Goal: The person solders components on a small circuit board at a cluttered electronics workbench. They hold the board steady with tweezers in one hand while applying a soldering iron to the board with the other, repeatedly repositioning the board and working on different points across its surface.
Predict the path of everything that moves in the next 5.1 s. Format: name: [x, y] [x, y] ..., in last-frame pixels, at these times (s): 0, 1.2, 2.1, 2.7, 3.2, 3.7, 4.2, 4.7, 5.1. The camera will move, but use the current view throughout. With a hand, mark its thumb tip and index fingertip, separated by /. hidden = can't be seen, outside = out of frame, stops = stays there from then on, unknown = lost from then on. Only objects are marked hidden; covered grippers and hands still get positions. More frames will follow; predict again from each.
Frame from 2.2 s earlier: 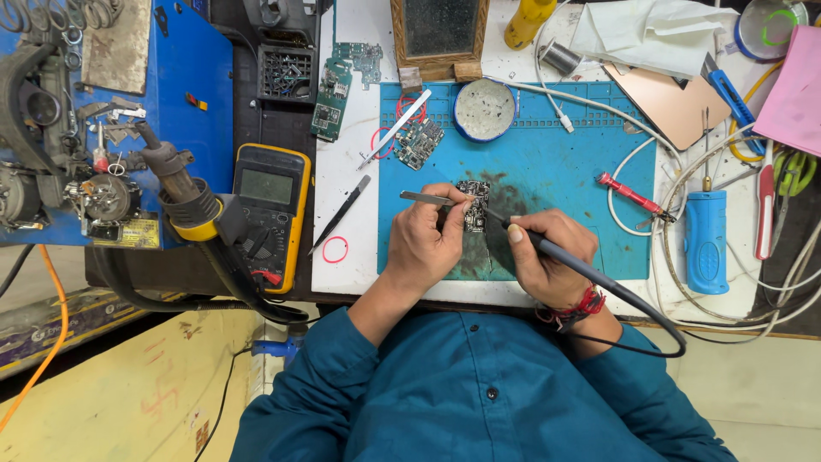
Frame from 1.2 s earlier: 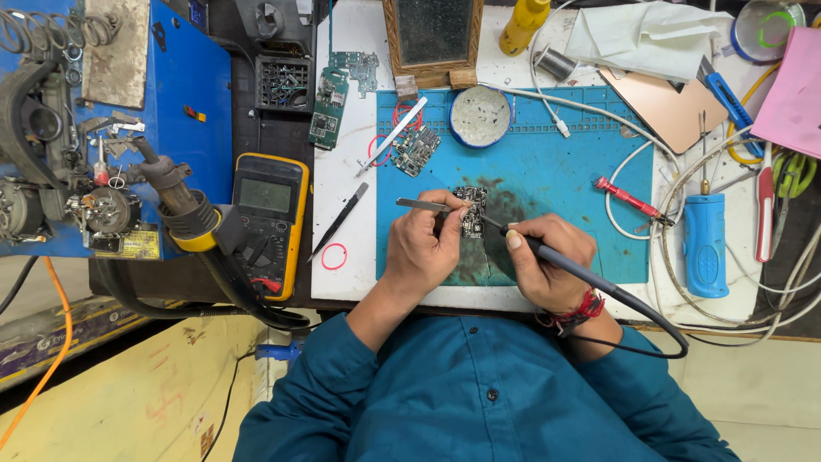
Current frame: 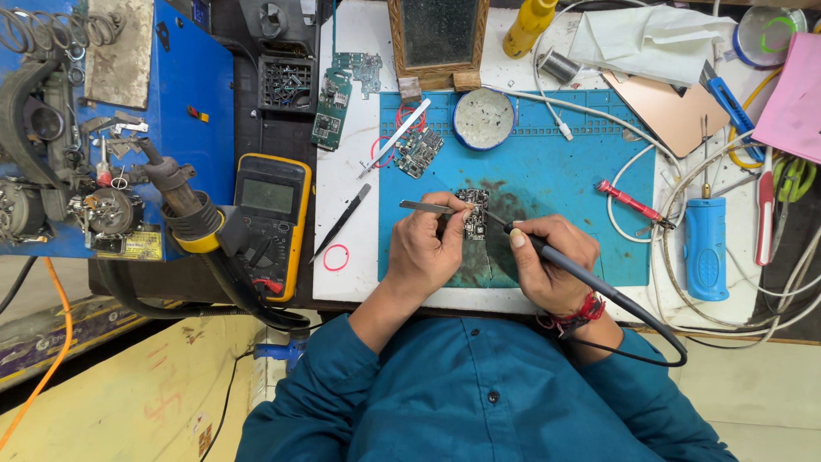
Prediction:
metal tweezers: [436, 209] [437, 208] [427, 201] [437, 146] [439, 146] [426, 199] [444, 198] stops
grey soldering iron: [564, 263] [563, 263] [578, 275] [573, 267] [572, 263] [575, 258] [574, 257] stops
left hand: [467, 211]/[458, 204] [468, 211]/[459, 204] [464, 202]/[462, 199] [469, 146]/[467, 134] [465, 143]/[465, 136] [460, 197]/[456, 190] [472, 202]/[471, 196] stops

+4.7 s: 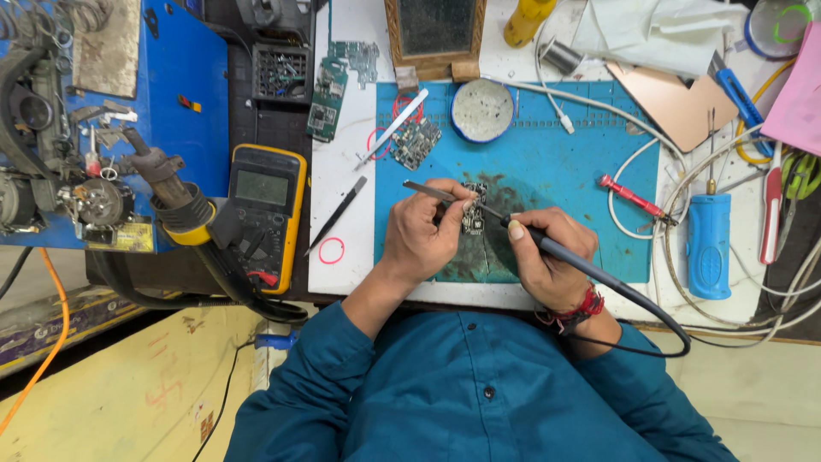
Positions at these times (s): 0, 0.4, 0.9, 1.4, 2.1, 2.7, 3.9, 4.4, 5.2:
grey soldering iron: [564, 255] [563, 256] [561, 258] [560, 257] [564, 263] [555, 269] stops

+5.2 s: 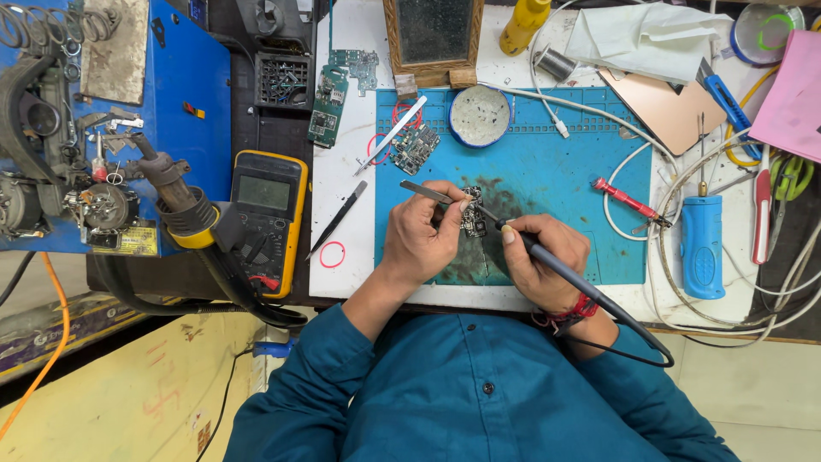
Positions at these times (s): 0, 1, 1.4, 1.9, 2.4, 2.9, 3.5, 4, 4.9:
grey soldering iron: [554, 266] [549, 265] [548, 266] [549, 266] [547, 266] [549, 266] [542, 262] [510, 257] [546, 263]
right hand: [507, 227]/[515, 227] [500, 230]/[510, 224] [499, 230]/[510, 224] [497, 230]/[508, 224] [497, 231]/[508, 225] [499, 232]/[508, 226] [501, 229]/[510, 212] [486, 234]/[493, 213] [497, 233]/[503, 224]

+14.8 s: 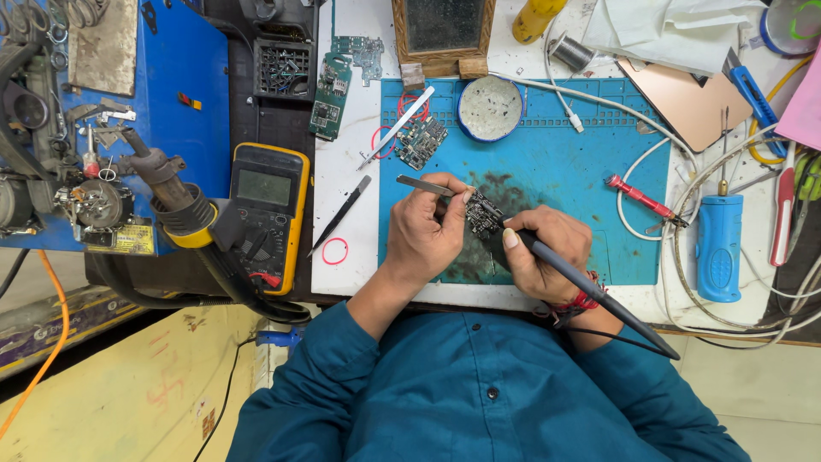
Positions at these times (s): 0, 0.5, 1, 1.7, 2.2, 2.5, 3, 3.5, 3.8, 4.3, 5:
metal tweezers: [435, 189] [435, 189] [435, 189] [436, 190] [435, 190] [433, 190] [434, 188] [433, 189] [426, 192] [407, 207] [429, 225]
grey soldering iron: [558, 263] [558, 264] [558, 264] [557, 266] [556, 267] [555, 267] [554, 266] [554, 268] [539, 267] [534, 289] [551, 297]
small dark circuit board: [481, 213] [481, 214] [481, 213] [482, 215] [482, 214] [482, 215] [482, 214] [482, 214] [478, 220] [477, 247] [482, 234]
left hand: [468, 193]/[462, 188] [468, 192]/[462, 189] [467, 194]/[462, 189] [468, 195]/[462, 189] [467, 194]/[462, 189] [466, 195]/[460, 190] [464, 194]/[459, 193] [466, 194]/[459, 193] [463, 199]/[455, 196] [447, 211]/[439, 205] [460, 225]/[456, 220]
right hand: [508, 229]/[514, 225] [507, 230]/[514, 226] [508, 229]/[513, 225] [504, 231]/[511, 227] [504, 232]/[509, 226] [504, 232]/[511, 226] [504, 231]/[510, 225] [504, 232]/[509, 226] [502, 223]/[507, 209] [505, 255]/[521, 222] [503, 257]/[507, 252]

